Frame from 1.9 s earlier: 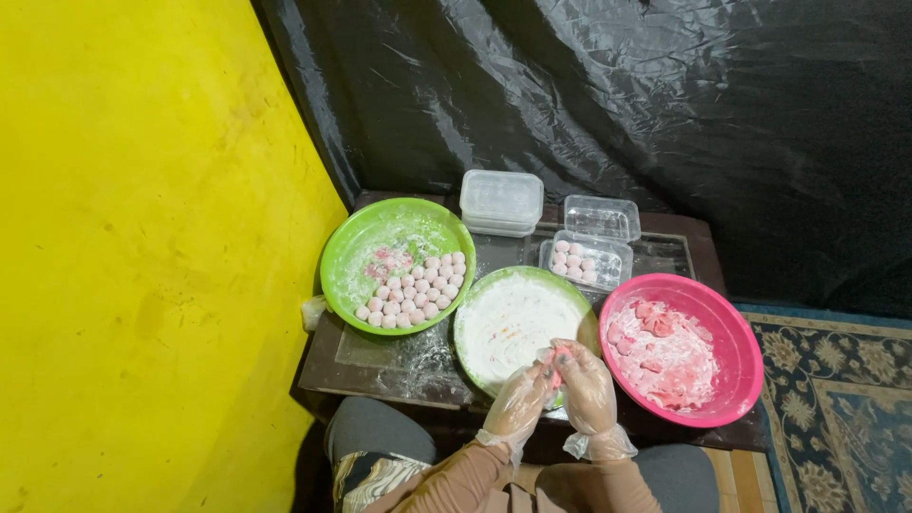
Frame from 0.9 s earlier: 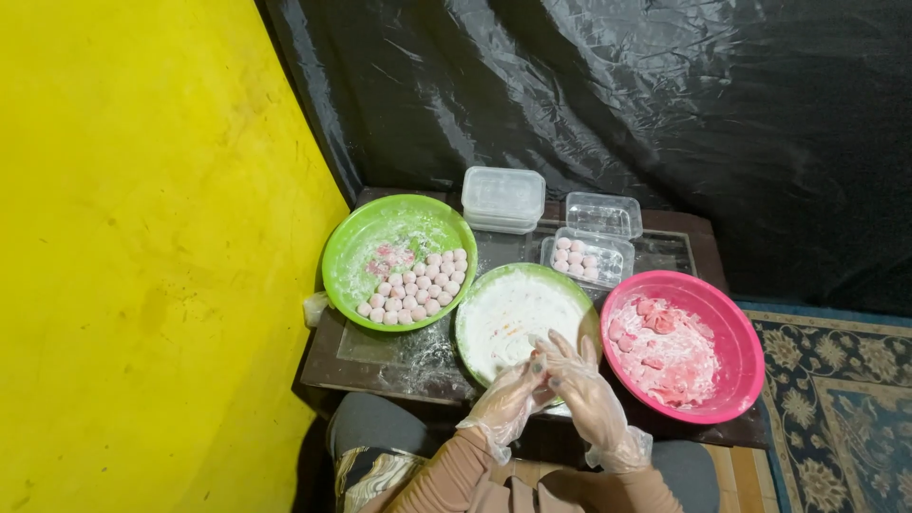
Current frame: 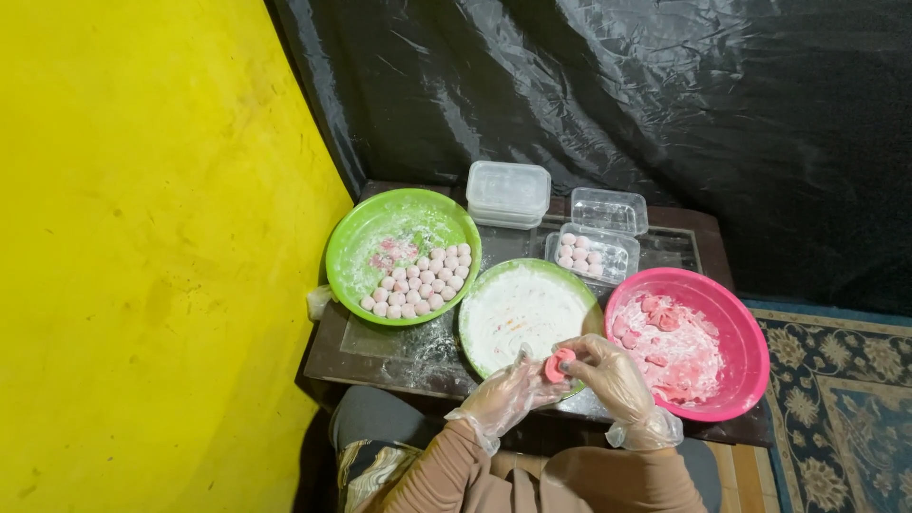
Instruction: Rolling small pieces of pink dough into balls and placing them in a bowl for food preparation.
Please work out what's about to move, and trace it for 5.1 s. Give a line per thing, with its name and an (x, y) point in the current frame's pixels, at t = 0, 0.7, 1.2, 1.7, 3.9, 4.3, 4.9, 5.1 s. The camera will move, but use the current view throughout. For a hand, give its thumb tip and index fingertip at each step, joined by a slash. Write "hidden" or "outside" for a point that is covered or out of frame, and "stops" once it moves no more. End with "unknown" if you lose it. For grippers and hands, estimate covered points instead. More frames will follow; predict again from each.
pink dough ball: (559, 365) (547, 359) (530, 369) hidden hidden hidden hidden hidden
left hand: (516, 374)/(569, 379) (524, 366)/(543, 357) (494, 330)/(533, 316) (467, 347)/(505, 322) (516, 335)/(535, 305) (482, 357)/(515, 315) (457, 329)/(529, 307) (454, 346)/(499, 318)
right hand: (561, 359)/(557, 353) (545, 355)/(550, 349) (526, 369)/(531, 356) (530, 367)/(526, 359) (505, 337)/(521, 299) (489, 366)/(492, 320) (493, 346)/(503, 301) (487, 368)/(500, 322)

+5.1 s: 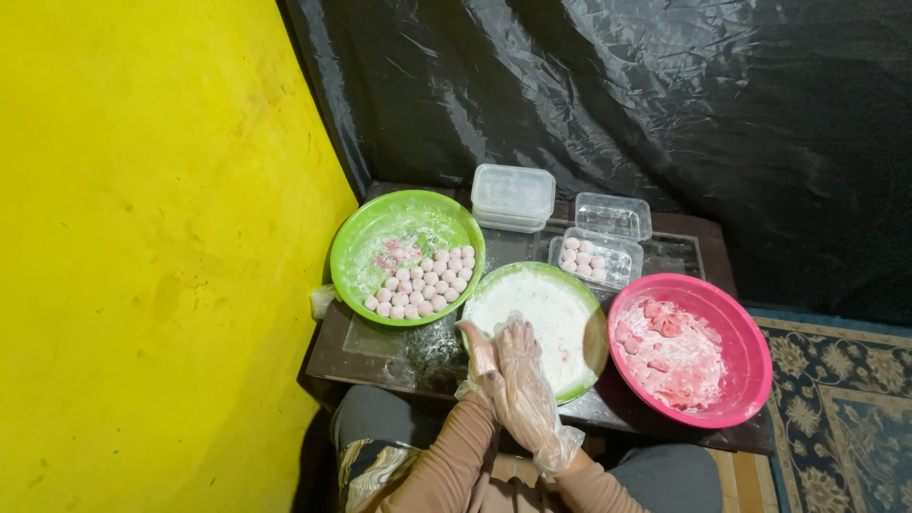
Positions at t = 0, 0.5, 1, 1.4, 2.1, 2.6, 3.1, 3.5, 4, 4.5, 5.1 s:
left hand: (459, 347)/(505, 320) (496, 332)/(521, 307) (484, 376)/(491, 327) (473, 349)/(485, 302) (476, 374)/(481, 324) (446, 321)/(523, 296) (461, 376)/(471, 321) (461, 335)/(492, 289) (454, 359)/(485, 311) (457, 327)/(514, 294) (461, 364)/(469, 317)
right hand: (493, 369)/(507, 324) (498, 329)/(516, 289) (491, 370)/(503, 326) (485, 342)/(497, 299) (487, 365)/(498, 323) (496, 333)/(508, 293) (478, 364)/(493, 315) (486, 329)/(501, 290) (466, 373)/(463, 322) (482, 333)/(475, 287) (487, 357)/(473, 315)

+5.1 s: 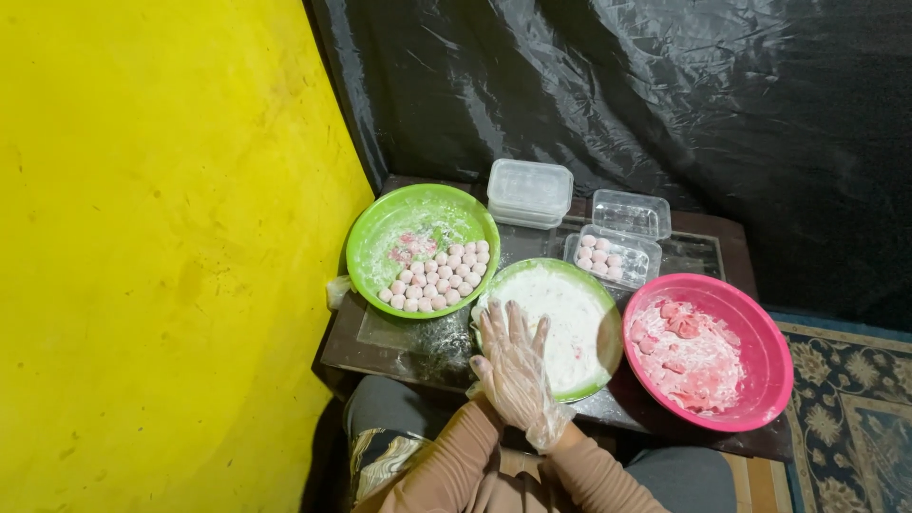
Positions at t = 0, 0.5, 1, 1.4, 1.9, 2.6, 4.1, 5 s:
pink dough ball: hidden hidden (526, 364) (525, 361) (547, 353) (497, 342) hidden hidden
left hand: (473, 356)/(482, 310) (492, 357)/(497, 314) (478, 327)/(555, 317) (479, 323)/(538, 330) (500, 333)/(496, 318) (487, 354)/(470, 335) (489, 360)/(478, 336) (491, 353)/(472, 330)
right hand: (499, 350)/(486, 308) (532, 347)/(512, 306) (557, 323)/(537, 292) (520, 373)/(508, 344) (534, 363)/(540, 353) (511, 371)/(536, 352) (546, 348)/(541, 345) (547, 348)/(562, 337)

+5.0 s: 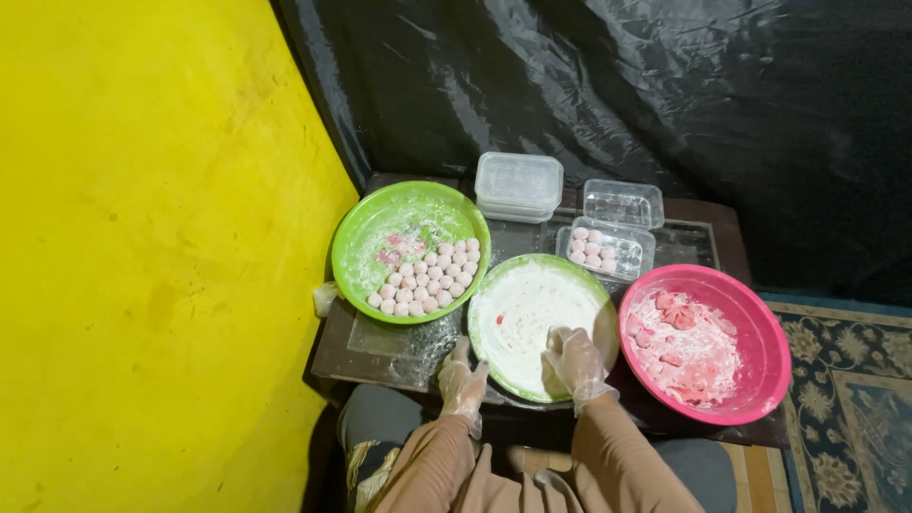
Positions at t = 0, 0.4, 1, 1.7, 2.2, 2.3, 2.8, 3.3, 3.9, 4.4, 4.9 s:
piece of pink dough: hidden hidden hidden hidden hidden hidden hidden hidden (688, 337) (659, 349) (624, 363)
left hand: (485, 361)/(464, 336) (481, 346)/(458, 320) (471, 332)/(465, 321) (467, 338)/(464, 327) (470, 336)/(465, 327) (469, 333)/(462, 323) (466, 336)/(459, 321) (500, 360)/(491, 337) (503, 372)/(498, 352) (537, 370)/(539, 355) (633, 370)/(639, 365)
right hand: (542, 351)/(556, 339) (547, 334)/(547, 338) (613, 246)/(612, 246) (615, 244)/(611, 249) (583, 316)/(574, 289) (562, 308)/(561, 304) (688, 322)/(670, 321) (657, 340)/(669, 349) (691, 337)/(674, 338) (703, 333)/(693, 358) (626, 363)/(614, 369)

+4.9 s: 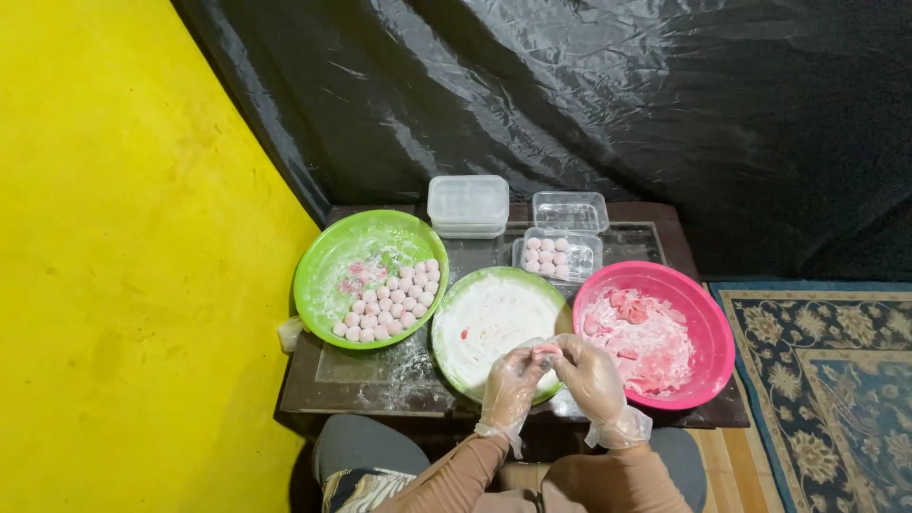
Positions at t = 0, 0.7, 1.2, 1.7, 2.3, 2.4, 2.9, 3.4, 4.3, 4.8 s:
piece of pink dough: (546, 351) (540, 353) (538, 355) (530, 361) (528, 374) (531, 362) (514, 360) (533, 361) (535, 372) (528, 365)
left hand: (548, 354)/(558, 350) (533, 364)/(536, 366) (519, 362)/(531, 364) (539, 364)/(544, 371) (529, 367)/(522, 390) (534, 368)/(526, 385) (522, 374)/(529, 369) (519, 357)/(524, 354) (529, 373)/(535, 368) (523, 363)/(519, 367)
right hand: (550, 350)/(542, 358) (536, 356)/(526, 364) (533, 354)/(532, 352) (543, 346)/(530, 350) (536, 353)/(525, 358) (538, 348)/(529, 350) (523, 371)/(516, 347) (529, 363)/(538, 341) (545, 341)/(534, 335) (534, 362)/(523, 347)

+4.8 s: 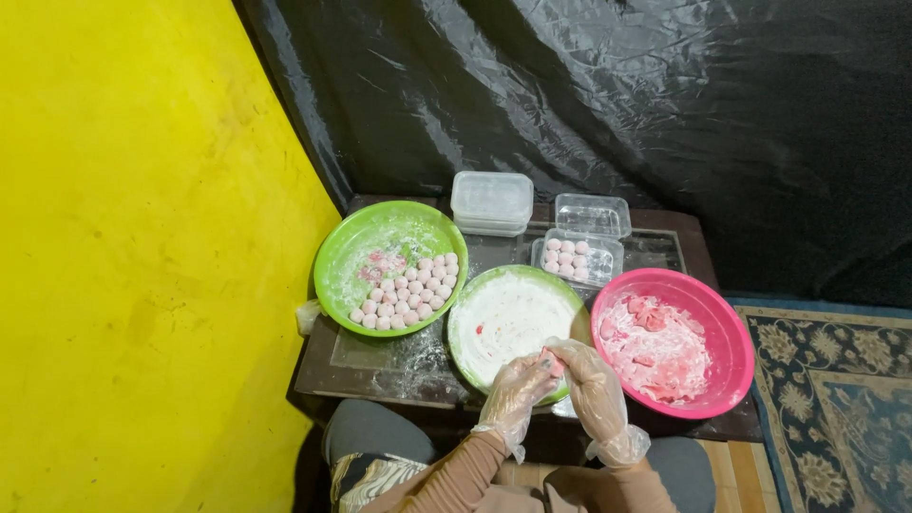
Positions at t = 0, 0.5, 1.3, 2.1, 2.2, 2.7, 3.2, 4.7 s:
left hand: (548, 363)/(543, 367) (548, 370)/(550, 379) (558, 396)/(570, 378) (540, 369)/(548, 364) (535, 359)/(551, 357) (546, 365)/(547, 366) (545, 369)/(555, 374) (543, 371)/(548, 391)
right hand: (560, 363)/(549, 347) (543, 366)/(543, 357) (575, 347)/(560, 351) (547, 370)/(541, 356) (551, 368)/(543, 356) (545, 373)/(550, 353) (565, 359)/(551, 363) (559, 358)/(554, 382)

